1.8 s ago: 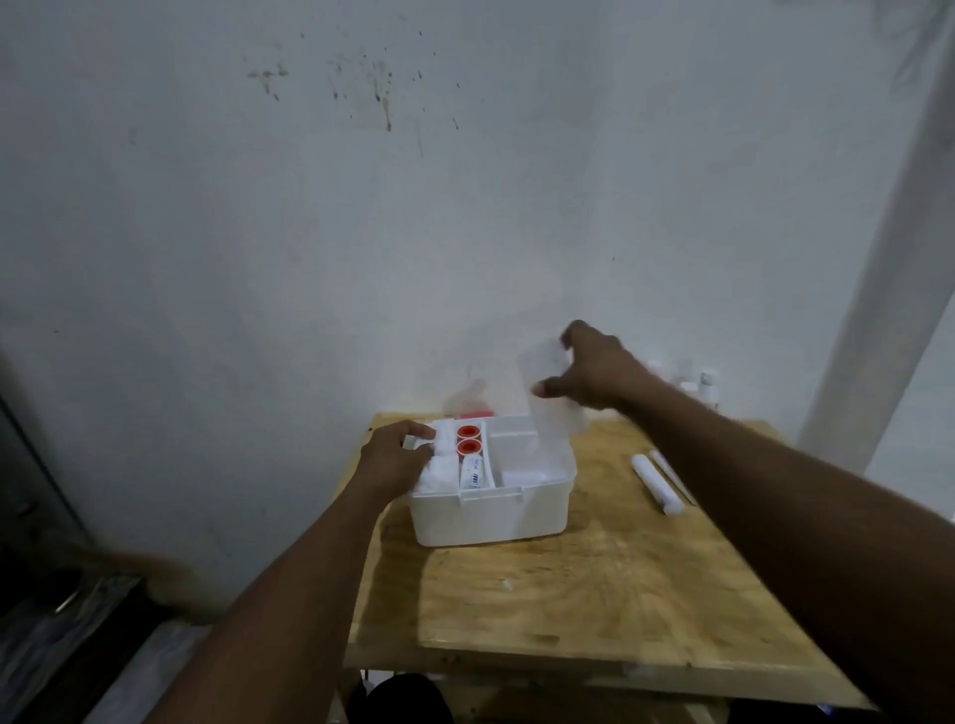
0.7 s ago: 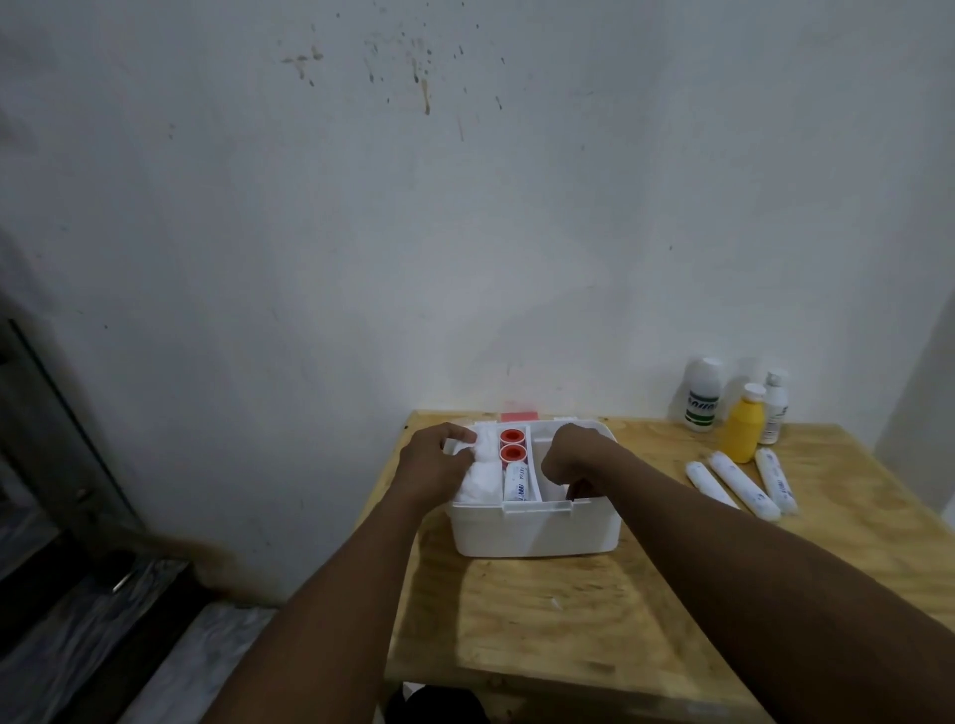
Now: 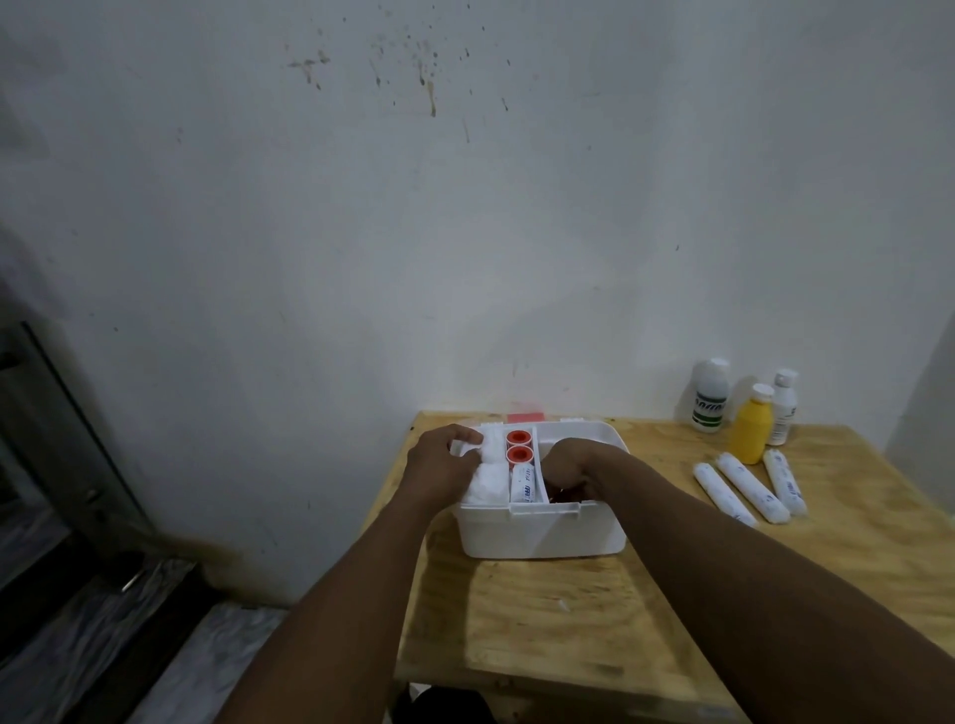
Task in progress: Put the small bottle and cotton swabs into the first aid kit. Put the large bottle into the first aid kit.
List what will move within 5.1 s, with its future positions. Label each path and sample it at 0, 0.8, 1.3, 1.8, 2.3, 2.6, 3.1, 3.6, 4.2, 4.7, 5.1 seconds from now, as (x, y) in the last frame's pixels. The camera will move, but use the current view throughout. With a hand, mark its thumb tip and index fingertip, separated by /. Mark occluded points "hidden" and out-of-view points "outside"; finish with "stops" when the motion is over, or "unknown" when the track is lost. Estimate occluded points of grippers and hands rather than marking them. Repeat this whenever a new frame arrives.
white wrapped roll: (722, 494) (722, 494) (722, 494) (737, 516) (714, 416) (590, 393) (579, 478) (562, 489) stops
white wrapped roll: (752, 487) (752, 487) (752, 487) (754, 481) (750, 427) (646, 394) (614, 477) (589, 489) stops
left hand: (475, 446)/(480, 434) (464, 426)/(479, 416) (653, 427)/(654, 414) (743, 519)/(749, 501) (730, 424)/(709, 416) (602, 386)/(591, 375) (584, 495)/(585, 464) (569, 498)/(570, 476) (559, 494)/(567, 472) stops
right hand: (542, 500)/(538, 499) (600, 430)/(591, 434) (777, 431)/(770, 446) (759, 494)/(766, 494) (764, 422)/(761, 413) (660, 383)/(657, 368) (616, 478)/(606, 457) (590, 490)/(584, 471) (588, 491)/(577, 472) (590, 486)/(581, 474) (594, 480)/(581, 475)

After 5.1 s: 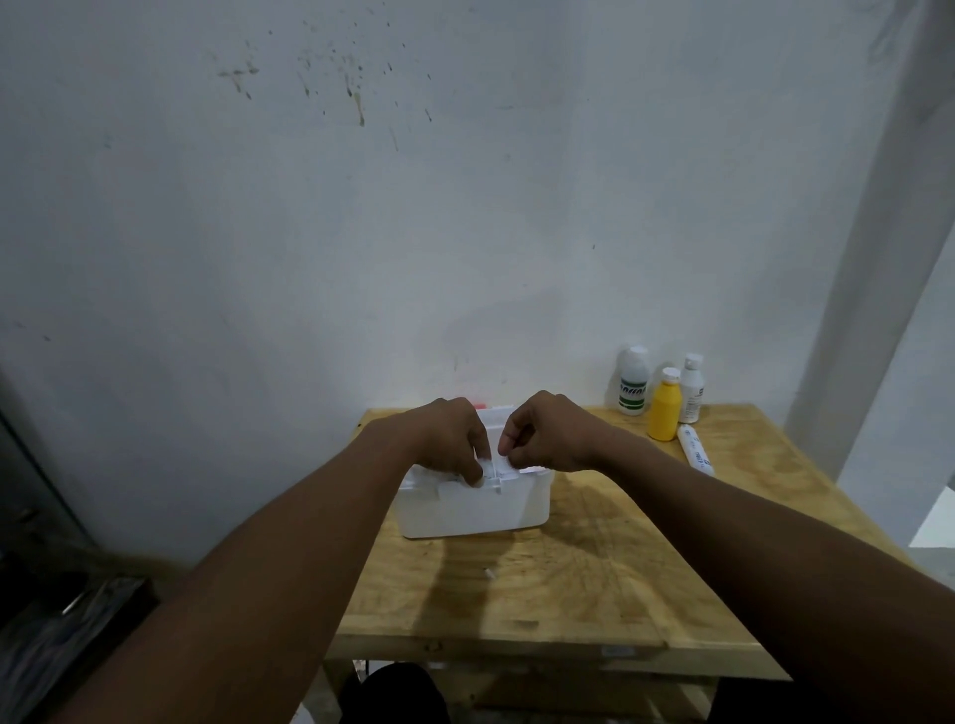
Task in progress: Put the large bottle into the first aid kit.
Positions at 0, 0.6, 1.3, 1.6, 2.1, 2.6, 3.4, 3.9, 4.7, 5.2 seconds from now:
white wrapped roll: (695, 449) (695, 449) (695, 449) (698, 446) (701, 442) (697, 444) (549, 381) (535, 451) (535, 455) (534, 460)
small yellow bottle: (664, 406) (664, 406) (664, 406) (664, 406) (664, 406) (671, 410) (504, 362) (504, 438) (514, 447) (513, 444)
left hand: (485, 476)/(491, 453) (488, 482)/(492, 458) (492, 475)/(493, 454) (534, 430)/(530, 424) (657, 412)/(650, 366) (658, 389)/(675, 379) (507, 330)/(501, 317) (505, 419)/(505, 402) (511, 427)/(519, 428) (533, 383)/(540, 389)
right hand: (515, 458)/(504, 454) (520, 447)/(512, 451) (517, 444)/(513, 439) (583, 400)/(578, 404) (691, 464)/(702, 441) (683, 472)/(706, 444) (555, 362)/(551, 360) (535, 455)/(529, 436) (545, 451)/(534, 440) (599, 396)/(593, 395)

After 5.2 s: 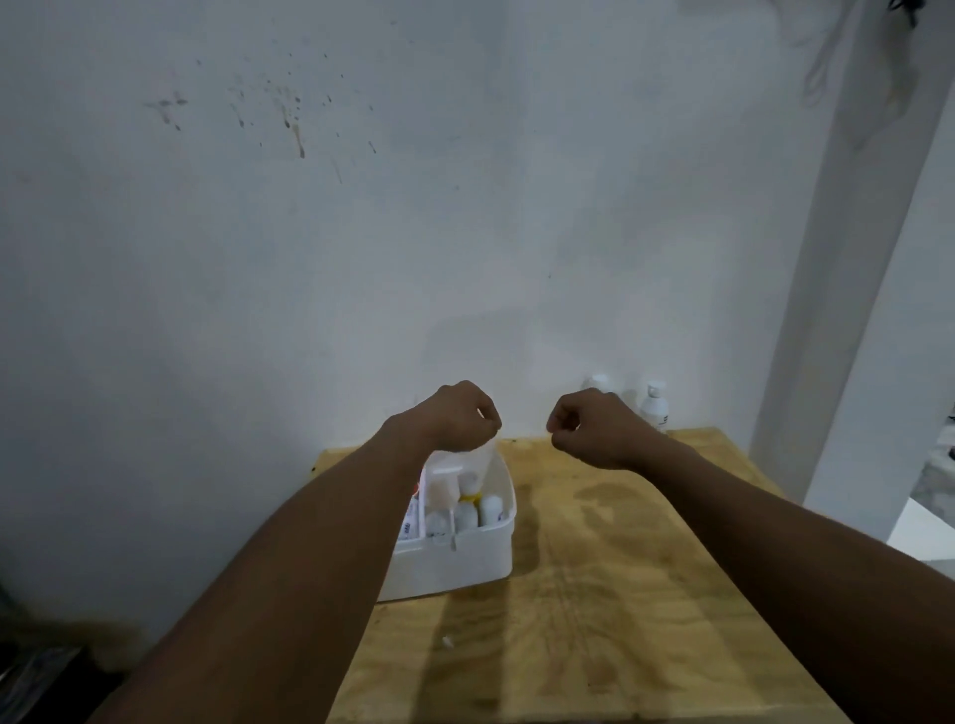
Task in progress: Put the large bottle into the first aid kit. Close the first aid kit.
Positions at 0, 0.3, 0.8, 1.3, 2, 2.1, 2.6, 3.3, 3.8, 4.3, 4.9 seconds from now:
clear lid with red handle and latch: (429, 450) (429, 450) (429, 450) (429, 450) (429, 450) (429, 450) (429, 450) (429, 450) (429, 450) (429, 450) (417, 423)
large white bottle with green label: (598, 385) (598, 385) (604, 416) (572, 412) (427, 445) (432, 444) (439, 471) (438, 496) stops
white bottle with pale label: (654, 408) (654, 408) (656, 420) (623, 410) (470, 440) (475, 449) (485, 462) (481, 473) stops
left hand: (489, 424)/(498, 429) (568, 412)/(569, 382) (606, 409)/(607, 374) (575, 388)/(563, 366) (435, 417)/(421, 399) (442, 416)/(428, 400) (447, 447)/(436, 428) (443, 491)/(434, 471) (432, 479)/(425, 471) (358, 428)/(339, 458) (346, 460)/(351, 460)
right hand: (558, 436)/(552, 435) (633, 404)/(637, 377) (645, 405)/(646, 390) (617, 385)/(618, 374) (468, 415)/(469, 402) (473, 428)/(472, 413) (481, 447)/(477, 431) (477, 466)/(470, 451) (470, 464)/(466, 452) (481, 419)/(497, 437) (489, 432)/(490, 425)

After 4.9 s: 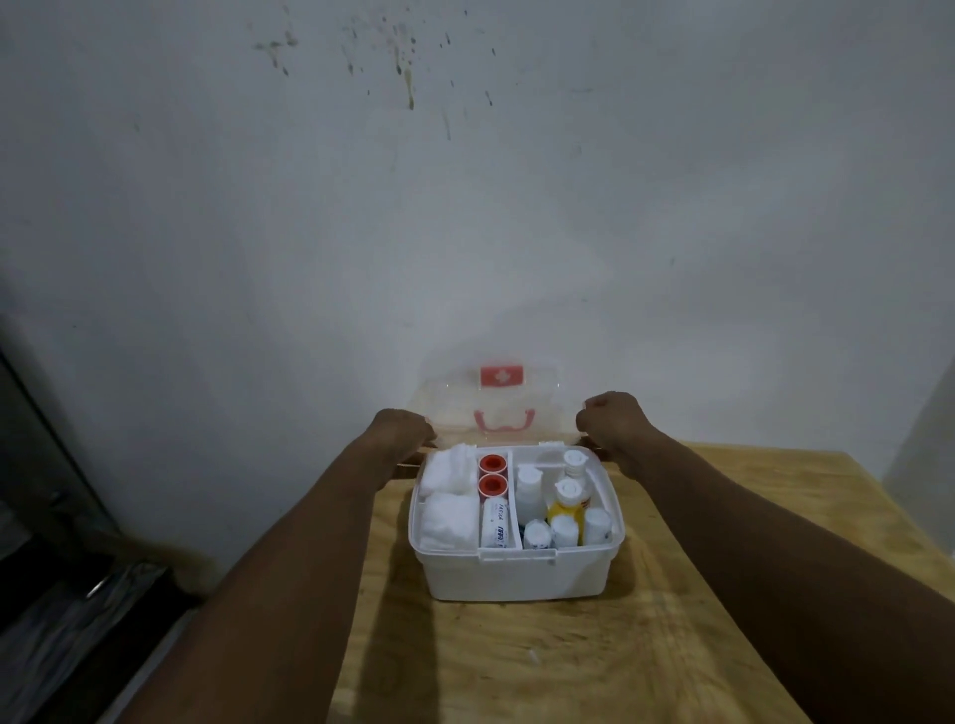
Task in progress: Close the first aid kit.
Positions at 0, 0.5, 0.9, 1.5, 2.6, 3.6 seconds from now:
white first aid box: (516, 545) (516, 545) (516, 545) (516, 545) (516, 545) (642, 525)
clear lid with red handle and latch: (501, 408) (506, 398) (515, 487) (512, 490) (514, 492) (643, 471)
left hand: (431, 440)/(435, 440) (400, 366)/(425, 418) (443, 467)/(425, 469) (457, 459)/(427, 441) (460, 461)/(442, 430) (549, 446)/(575, 459)
right hand: (585, 429)/(583, 420) (612, 375)/(591, 397) (586, 467)/(589, 452) (550, 461)/(563, 434) (514, 559)/(540, 448) (760, 453)/(711, 452)

